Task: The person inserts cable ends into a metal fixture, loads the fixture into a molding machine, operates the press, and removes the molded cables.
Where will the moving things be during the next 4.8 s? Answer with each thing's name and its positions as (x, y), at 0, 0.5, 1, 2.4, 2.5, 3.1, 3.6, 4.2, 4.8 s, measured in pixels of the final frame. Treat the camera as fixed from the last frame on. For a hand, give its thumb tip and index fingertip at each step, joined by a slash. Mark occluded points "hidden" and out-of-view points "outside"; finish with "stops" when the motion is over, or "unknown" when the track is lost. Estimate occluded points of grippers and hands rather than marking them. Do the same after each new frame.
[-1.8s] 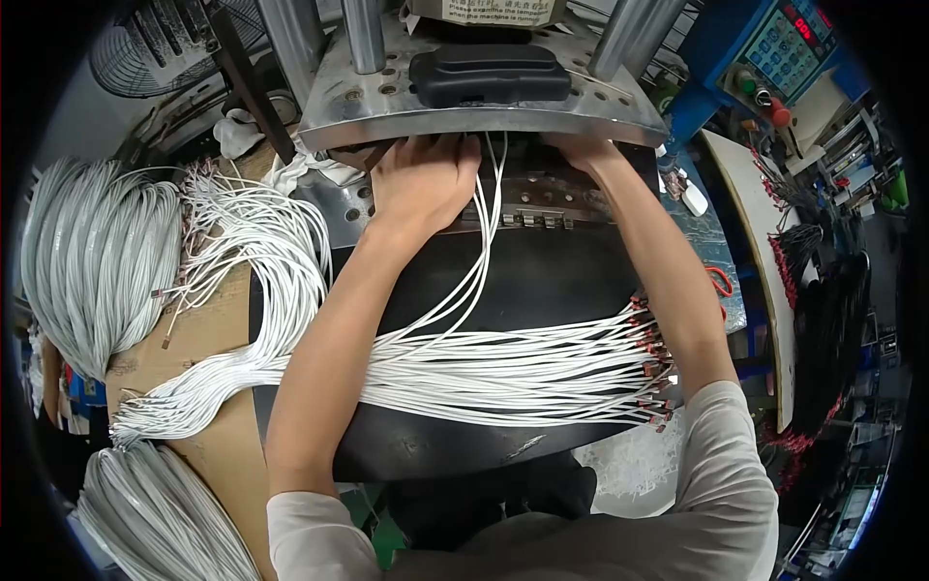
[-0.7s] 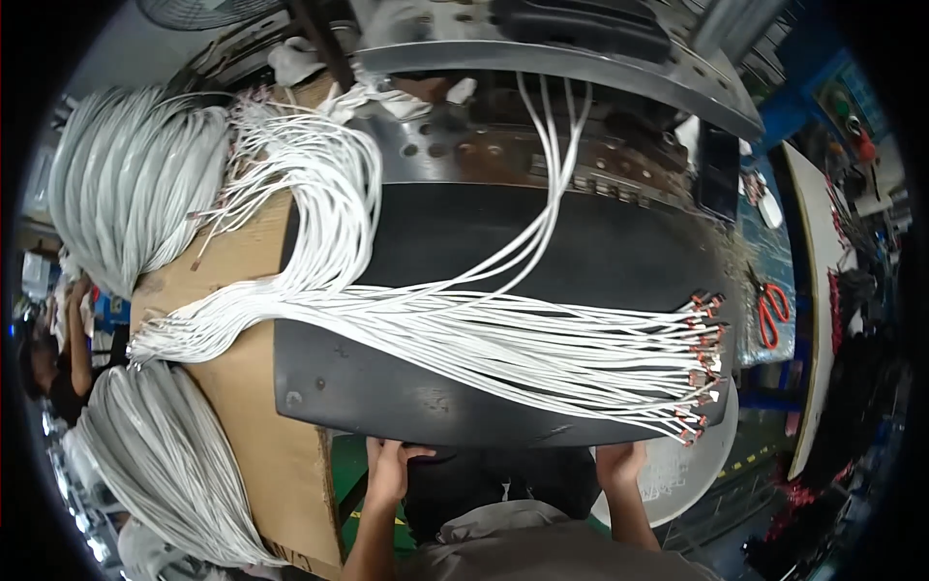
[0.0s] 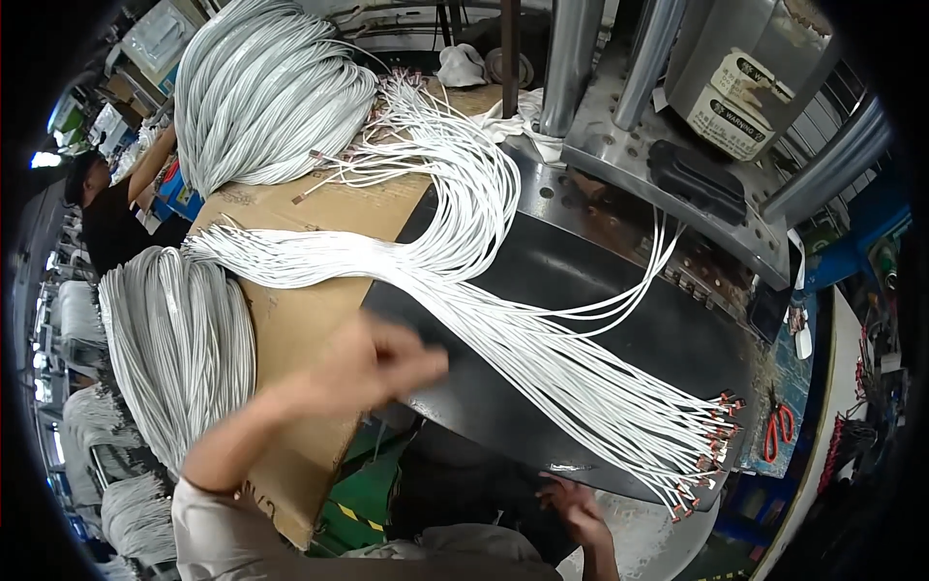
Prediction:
metal fixture bar: (700, 290) (700, 290) (700, 290) (700, 290) (700, 290) (666, 267) (684, 276) (685, 303) (680, 310)
bunch of four white cables: hidden hidden hidden (693, 391) (715, 409) (602, 431) (604, 436) (612, 435) (618, 436)
single white cable: (363, 55) (360, 104) (381, 98) hidden hidden hidden hidden hidden hidden
left hand: (438, 365)/(418, 382) (347, 62)/(342, 58) (384, 83)/(387, 83) (669, 387)/(649, 395) (727, 420)/(718, 427) (666, 364)/(670, 357) (662, 365)/(662, 357) (667, 354)/(660, 347) (669, 359)/(652, 366)
right hand: (571, 507)/(555, 472) (528, 501)/(519, 476) (519, 492)/(511, 480) (788, 382)/(761, 377) (802, 362)/(766, 340) (689, 295)/(709, 274) (700, 308)/(679, 314) (682, 343)/(680, 324) (677, 349)/(682, 322)

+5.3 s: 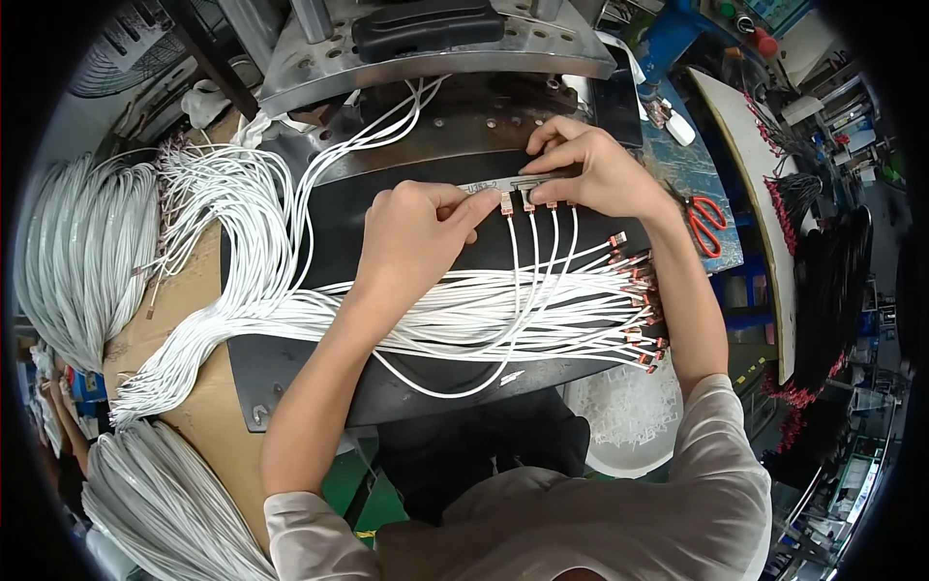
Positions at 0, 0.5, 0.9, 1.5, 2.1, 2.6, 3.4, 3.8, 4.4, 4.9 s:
metal fixture bar: (515, 184) (524, 185) (524, 185) (524, 185) (467, 70) (449, 60) (427, 49) hidden hidden hidden
bunch of four white cables: (523, 312) (534, 286) (534, 286) (534, 286) (468, 199) (434, 221) stops
left hand: (491, 214)/(469, 229) (440, 108)/(446, 99) (462, 122)/(451, 125) (394, 308)/(378, 259) (519, 175)/(492, 175) (467, 117)/(439, 119) (369, 429)/(375, 418) (363, 429)/(359, 412) (497, 374)/(492, 328) (415, 216)/(415, 199)
right hand: (544, 195)/(530, 164) (499, 40)/(501, 24) (507, 57)/(514, 41) (597, 190)/(591, 175) (504, 62)/(495, 54) (504, 47)/(503, 30) (597, 376)/(574, 357) (594, 377)/(552, 363) (505, 515)/(471, 498) (559, 272)/(547, 236)

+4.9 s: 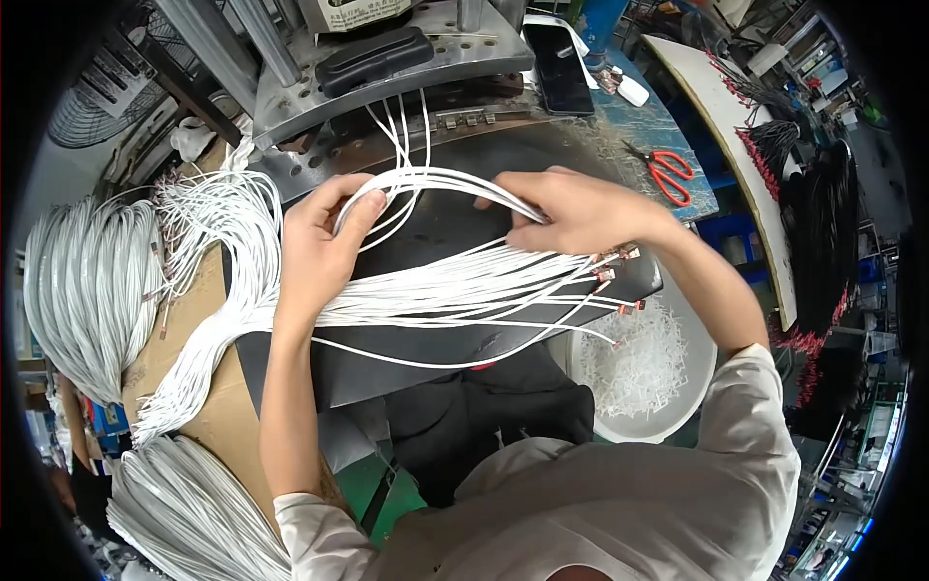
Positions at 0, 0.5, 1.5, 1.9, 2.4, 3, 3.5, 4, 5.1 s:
metal fixture bar: (464, 121) (464, 121) (478, 124) (465, 123) (466, 128) (472, 153) (498, 154) (479, 160) (478, 160)
bunch of four white cables: (402, 206) (402, 206) (402, 206) (402, 206) (402, 206) (402, 206) (402, 206) (394, 233) (381, 231)
bunch of four white cables: (406, 177) (387, 150) (471, 298) (467, 299) (471, 292) (490, 287) (520, 249) (517, 234) (512, 242)
left hand: (383, 203)/(382, 190) (363, 187)/(379, 190) (507, 208)/(509, 205) (498, 197)/(498, 199) (487, 194)/(490, 198) (490, 192)/(491, 201) (467, 176)/(447, 188) (429, 132)/(413, 140) (421, 131)/(403, 145)
right hand: (520, 235)/(507, 206) (539, 196)/(529, 198) (505, 141)/(521, 145) (498, 138)/(493, 156) (502, 140)/(493, 151) (500, 183)/(491, 163) (530, 166)/(524, 150) (488, 175)/(483, 149) (442, 50)/(440, 33)

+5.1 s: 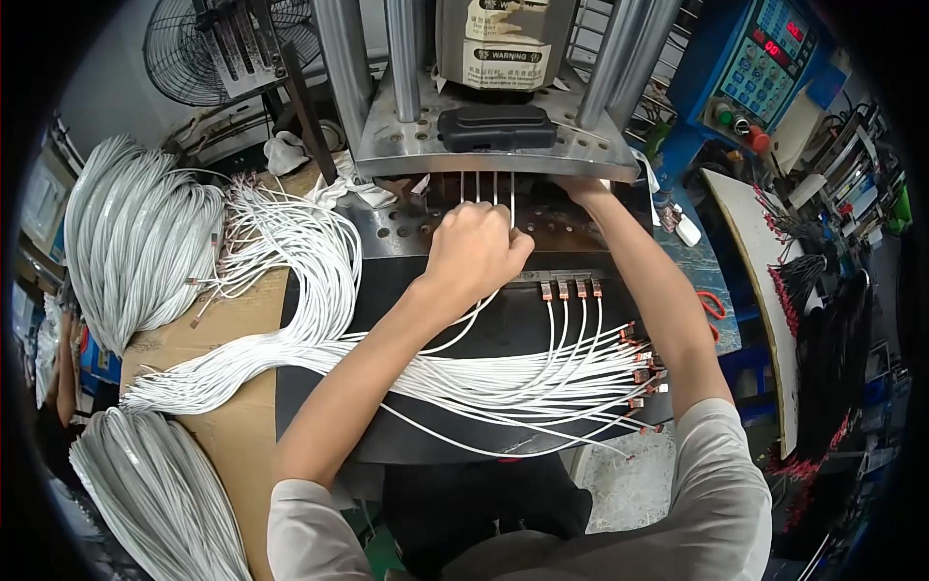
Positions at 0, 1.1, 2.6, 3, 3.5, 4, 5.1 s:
bunch of four white cables: (566, 356) (536, 354) (390, 244) stops
left hand: (512, 236)/(493, 243) (591, 336)/(565, 318) (402, 461)/(405, 460) (413, 458)/(412, 454) (529, 465)/(523, 451) (491, 359)/(486, 324) (665, 333)/(654, 354)
right hand: (536, 156)/(537, 139) (591, 278)/(579, 265) (628, 433)/(605, 418) (609, 445)/(599, 424) (530, 505)/(514, 503) (575, 291)/(567, 283) (718, 227)/(659, 219)

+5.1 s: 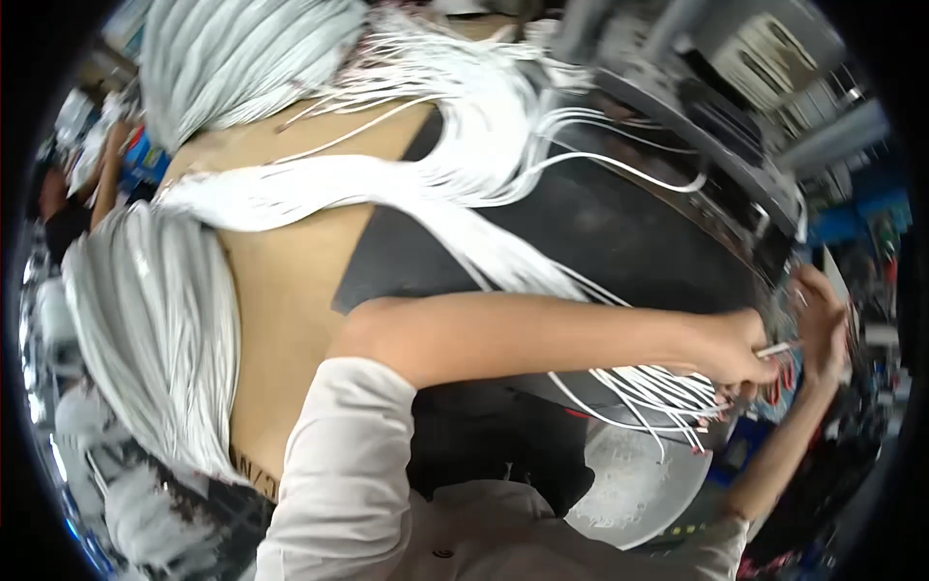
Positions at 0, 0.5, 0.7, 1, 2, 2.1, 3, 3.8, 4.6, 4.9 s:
metal fixture bar: hidden (690, 203) (704, 234) (712, 221) (711, 236) (687, 238) (735, 239) (735, 255) (695, 274) (695, 274)
bunch of four white cables: (581, 138) (581, 138) (581, 138) (581, 138) (581, 138) (581, 138) (581, 138) (581, 138) (558, 126) (552, 133)
bunch of four white cables: (697, 346) (628, 357) (636, 357) (641, 353) (641, 352) (641, 351) (656, 356) (669, 346) stops
left hand: (773, 376)/(752, 388) (697, 301)/(694, 294) (695, 310)/(691, 293) (701, 307)/(690, 298) (698, 281)/(682, 291) (690, 275)/(672, 296) (703, 282)/(691, 305) (697, 300)/(687, 296) (681, 166)/(682, 159) (667, 158)/(663, 154)
right hand: (847, 318)/(802, 271) (712, 235)/(730, 222) (722, 272)/(716, 277) (727, 261)/(706, 264) (717, 288)/(717, 267) (695, 286)/(697, 263) (724, 283)/(725, 264) (728, 288)/(725, 268) (728, 145)/(729, 131) (723, 131)/(730, 117)

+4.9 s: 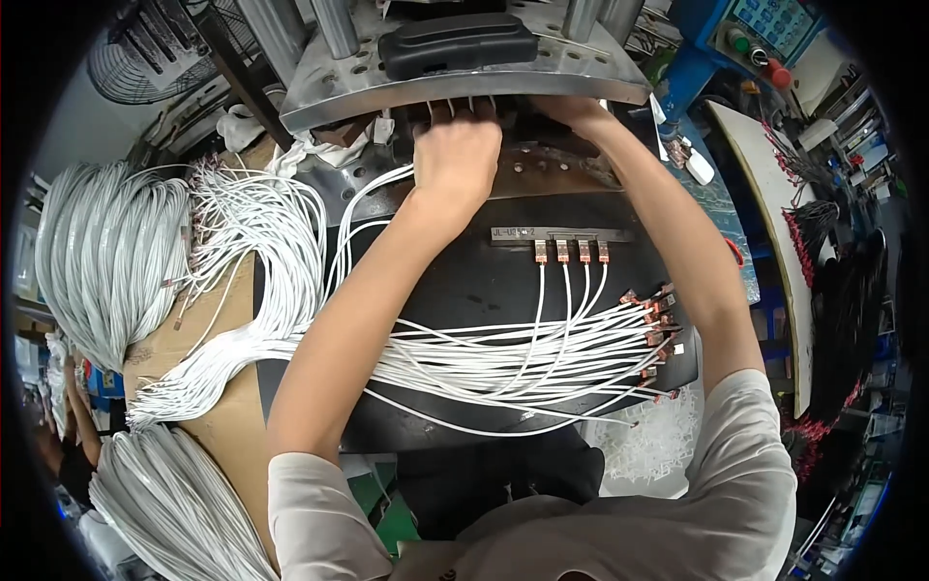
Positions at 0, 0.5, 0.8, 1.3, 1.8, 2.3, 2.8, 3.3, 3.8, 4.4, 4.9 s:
metal fixture bar: (562, 235) (562, 235) (557, 233) (500, 100) (480, 93) (460, 86) hidden hidden hidden hidden hidden
bunch of four white cables: (563, 331) (563, 331) (563, 316) (432, 242) (445, 246) (444, 239) stops
bunch of white cables: hidden hidden hidden hidden hidden hidden hidden hidden hidden (460, 335) (498, 276)
left hand: (472, 150)/(467, 149) (288, 195)/(278, 174) (599, 357)/(592, 314) (557, 169)/(535, 173) (506, 132)/(483, 135) (414, 490)/(422, 469) (379, 449)/(383, 438) (480, 451)/(489, 426) (437, 382)/(453, 350) (441, 330)/(449, 316) (458, 276)/(458, 262)
right hand: (518, 81)/(517, 63) (549, 164)/(554, 155) (626, 244)/(628, 223) (543, 96)/(539, 91) (533, 89)/(532, 66) (584, 476)/(558, 455) (617, 414)/(579, 399) (617, 463)/(595, 434) (627, 176)/(641, 137) (592, 362)/(596, 330) (664, 320)/(662, 308)

